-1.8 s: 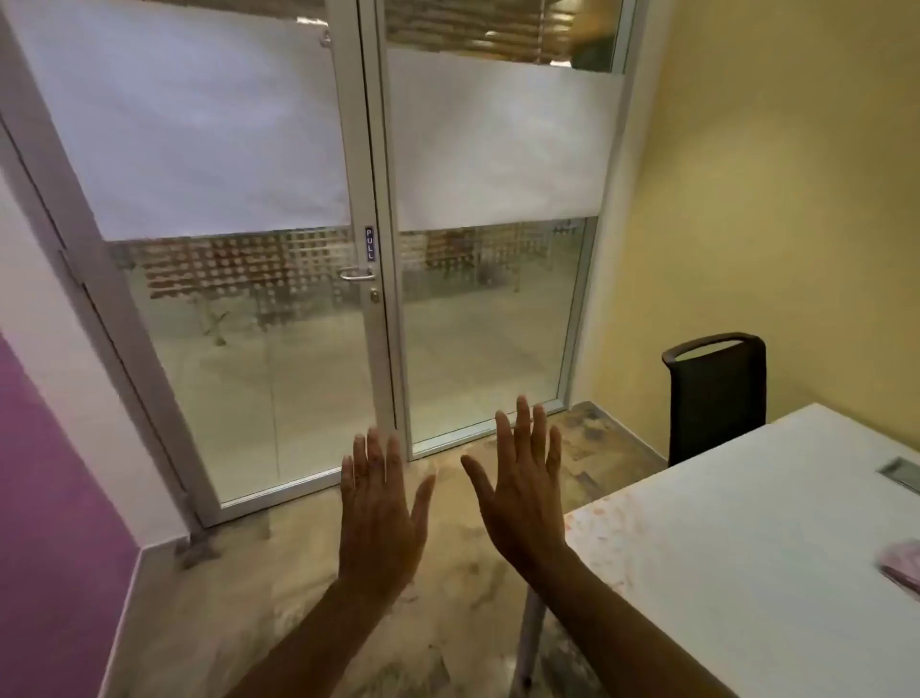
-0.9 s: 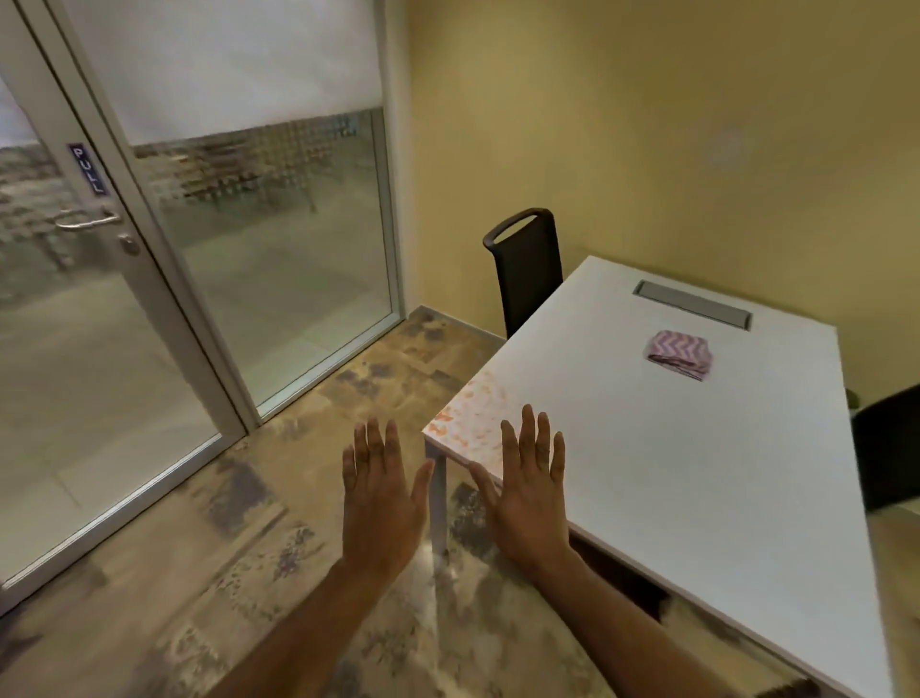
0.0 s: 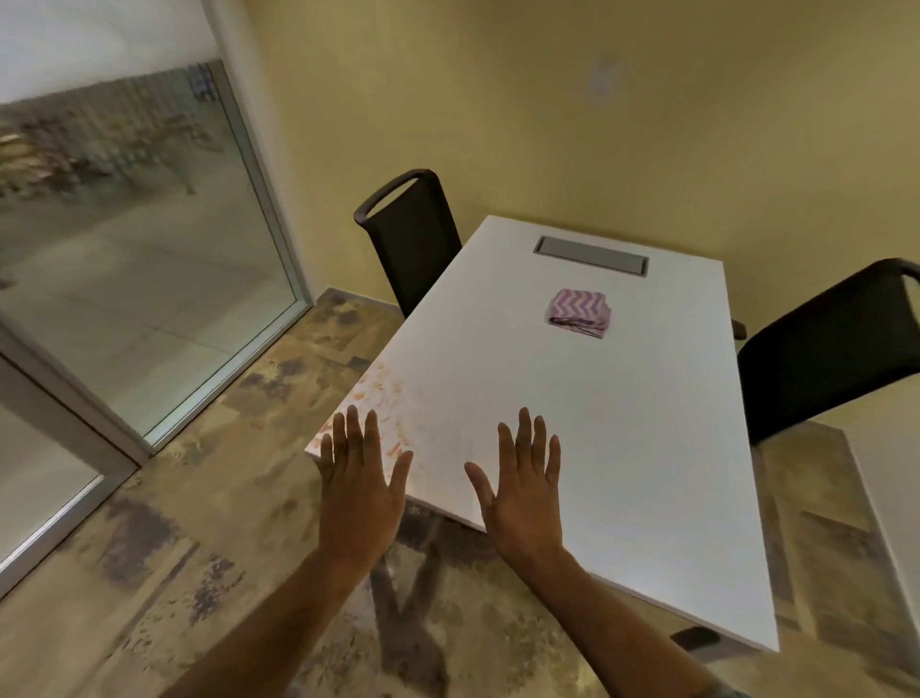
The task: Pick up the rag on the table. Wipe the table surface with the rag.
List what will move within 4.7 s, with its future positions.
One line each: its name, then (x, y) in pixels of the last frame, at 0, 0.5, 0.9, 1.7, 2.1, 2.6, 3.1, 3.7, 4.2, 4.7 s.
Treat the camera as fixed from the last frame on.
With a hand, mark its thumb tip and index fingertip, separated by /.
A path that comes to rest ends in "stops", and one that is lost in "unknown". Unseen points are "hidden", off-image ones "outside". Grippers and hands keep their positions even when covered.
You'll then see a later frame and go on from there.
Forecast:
pink and purple zigzag rag: (578, 312) (578, 312) (578, 312) (578, 312) (578, 312) (578, 312) (578, 312) (577, 311) (567, 314) (543, 322)
left hand: (406, 455)/(369, 418) (421, 402)/(401, 374) (443, 385)/(435, 356) (551, 336)/(534, 314) (556, 311)/(542, 294) (561, 305)/(550, 294) (564, 309)/(555, 311) (566, 303)/(554, 302) (562, 309)/(553, 310) (541, 311)/(536, 314)
right hand: (473, 463)/(504, 423) (473, 422)/(511, 399) (479, 403)/(521, 386) (574, 350)/(600, 340) (571, 330)/(595, 319) (567, 307)/(590, 297) (571, 307)/(589, 298) (573, 312)/(591, 307) (563, 315)/(576, 309) (542, 326)/(553, 309)

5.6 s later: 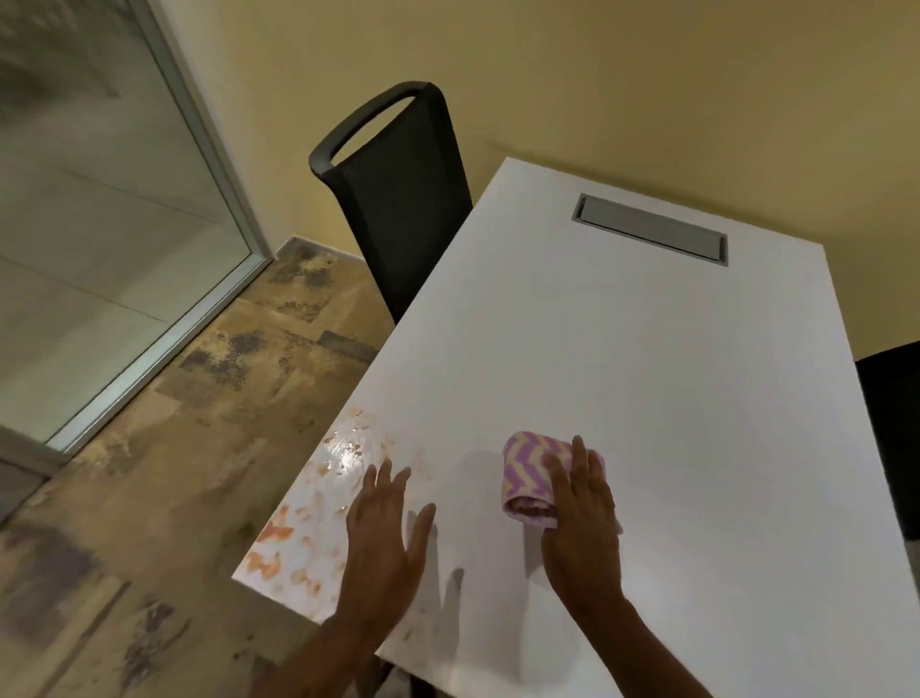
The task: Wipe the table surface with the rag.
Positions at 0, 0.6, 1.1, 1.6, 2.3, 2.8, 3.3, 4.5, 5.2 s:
pink and purple zigzag rag: (551, 479) (518, 590) (520, 645) (460, 660) (335, 587) (282, 548) (294, 585) (326, 565) (408, 546)
left hand: (429, 508)/(410, 470) (268, 640)/(236, 583) (295, 669)/(265, 609) (282, 660)/(246, 608) (225, 620)/(213, 571) (175, 645)/(173, 585) (199, 627)/(184, 581) (226, 606)/(220, 561) (279, 599)/(260, 550)
right hand: (552, 506)/(549, 464) (475, 651)/(505, 598) (484, 689)/(498, 620) outside/(418, 631) (300, 637)/(288, 567) (238, 604)/(229, 545) (258, 650)/(239, 599) (292, 628)/(277, 569) (359, 583)/(364, 523)

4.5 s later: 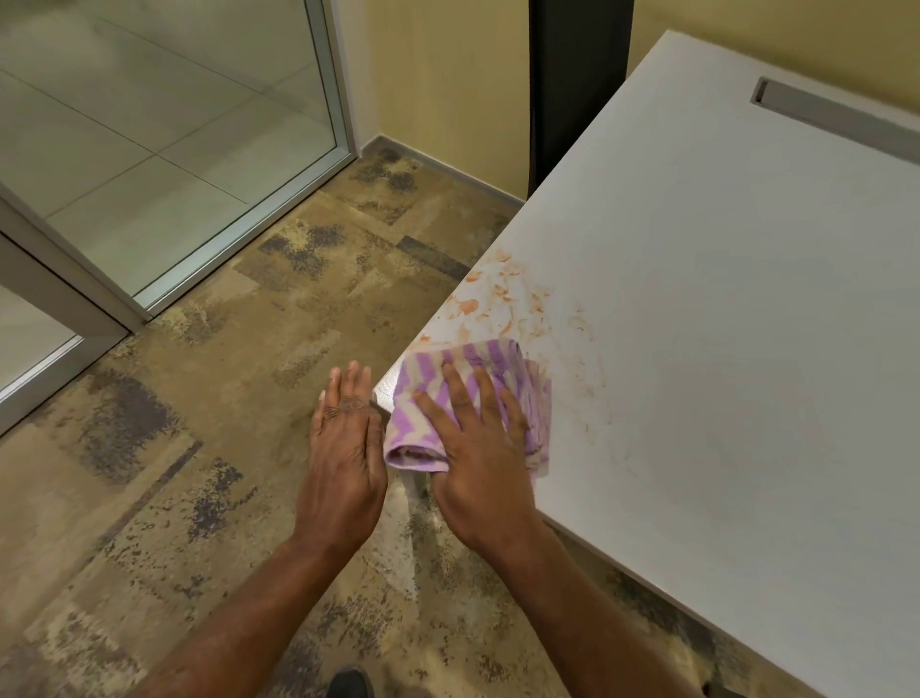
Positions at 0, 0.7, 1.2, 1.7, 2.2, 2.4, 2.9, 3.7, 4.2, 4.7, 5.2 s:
pink and purple zigzag rag: (469, 407) (564, 405) (528, 428) (473, 350) (443, 391) (498, 410) (456, 361) (563, 361) (572, 418) (601, 331) (557, 346)
left hand: (370, 417)/(362, 370) (429, 422)/(407, 367) (406, 427)/(388, 374) (401, 407)/(373, 353) (394, 434)/(337, 362) (408, 420)/(361, 353) (385, 395)/(355, 339) (450, 387)/(430, 336) (444, 375)/(430, 328) (464, 366)/(440, 312) (468, 368)/(439, 315)
right hand: (437, 460)/(424, 393) (513, 430)/(525, 364) (506, 481)/(496, 409) (434, 380)/(438, 312) (422, 443)/(405, 381) (486, 467)/(469, 396) (386, 388)/(414, 324) (519, 372)/(540, 324) (544, 465)/(545, 391) (554, 346)/(580, 305) (527, 371)/(542, 327)

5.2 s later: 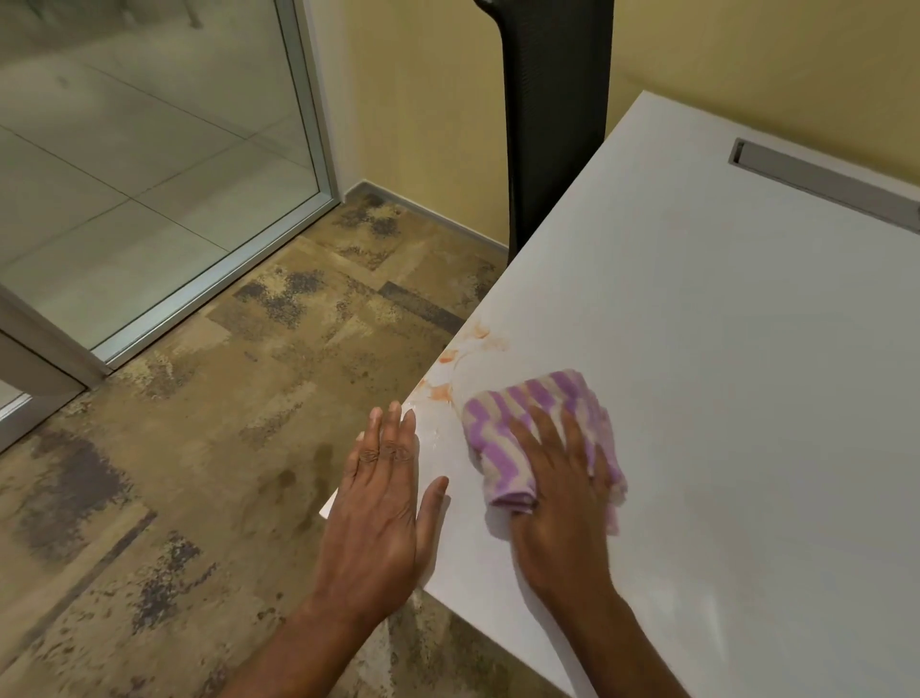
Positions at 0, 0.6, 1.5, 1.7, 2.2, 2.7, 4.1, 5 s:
pink and purple zigzag rag: (542, 442) (535, 359) (558, 531) (593, 491) (434, 482) (601, 625) (653, 533) (485, 563)
left hand: (439, 477)/(406, 411) (441, 479)/(410, 412) (436, 476)/(410, 415) (434, 473)/(410, 415) (350, 469)/(354, 420) (426, 538)/(402, 474) (425, 461)/(405, 407) (401, 535)/(391, 476)
right hand: (508, 472)/(525, 418) (480, 371)/(515, 314) (527, 594)/(526, 504) (568, 528)/(584, 462) (361, 531)/(366, 451) (517, 696)/(540, 611) (594, 534)/(619, 484) (432, 624)/(421, 554)

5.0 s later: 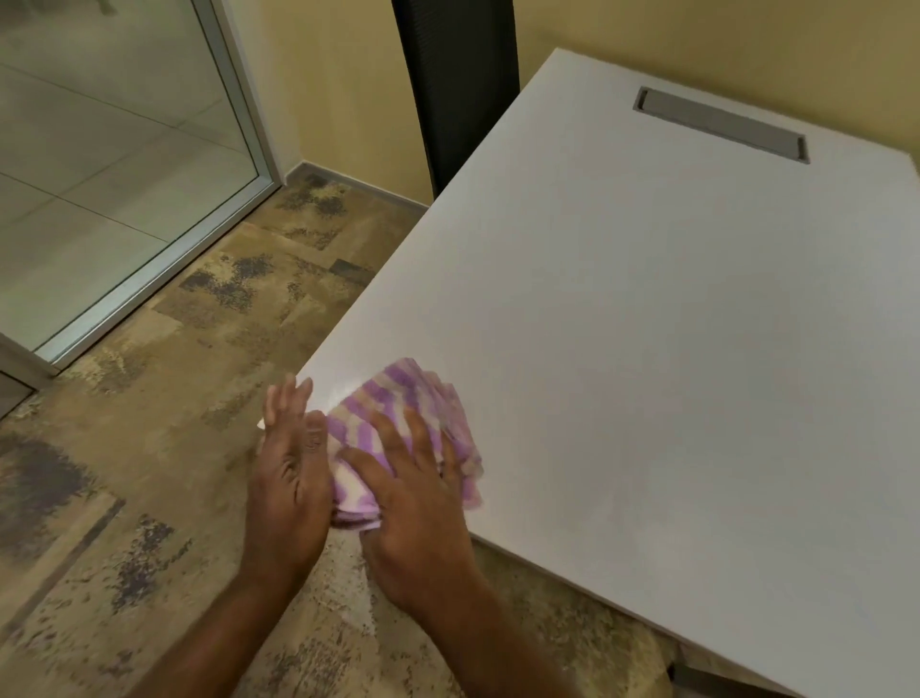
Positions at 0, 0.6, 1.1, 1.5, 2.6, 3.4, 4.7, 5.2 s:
pink and purple zigzag rag: (401, 442) (618, 477) (526, 385) (522, 453) (433, 312) (486, 469) (691, 641) outside
left hand: (318, 416)/(310, 376) (402, 453)/(376, 401) (402, 452)/(377, 402) (403, 414)/(380, 361) (395, 400)/(376, 347) (336, 494)/(335, 442) outside/(291, 659) outside
right hand: (356, 490)/(346, 441) (579, 502)/(593, 450) (476, 399)/(490, 351) (474, 478)/(490, 440) (376, 332)/(399, 278) (479, 522)/(460, 465) (641, 681)/(700, 657) outside

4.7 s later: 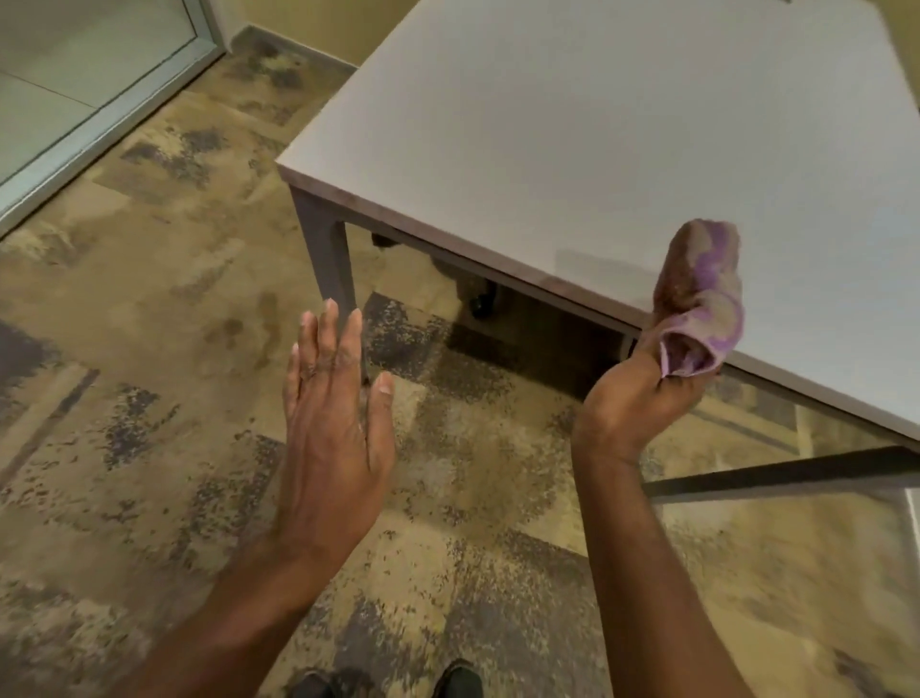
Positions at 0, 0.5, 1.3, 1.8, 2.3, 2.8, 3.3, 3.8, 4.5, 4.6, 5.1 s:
pink and purple zigzag rag: (699, 298) (723, 352) (606, 310) (507, 275) (387, 229) (274, 197) (236, 192) (235, 159) (371, 99) (382, 84) (396, 74)
left hand: (381, 380)/(351, 312) (431, 413)/(403, 347) (382, 347)/(350, 282) (336, 304)/(298, 238) (249, 273)/(208, 210) (170, 258)/(127, 198) (149, 274)/(103, 212) (136, 275)/(96, 211) (271, 196)/(263, 138) (299, 180)/(290, 127) (305, 182)/(318, 158)
right hand: (656, 334)/(702, 322) (689, 376)/(754, 363) (547, 303)/(610, 287) (449, 273)/(508, 255) (331, 238)/(386, 212) (223, 236)/(269, 172) (213, 242)/(219, 162) (241, 139)/(248, 127) (358, 110)/(376, 76) (375, 85)/(383, 66) (398, 54)/(405, 48)

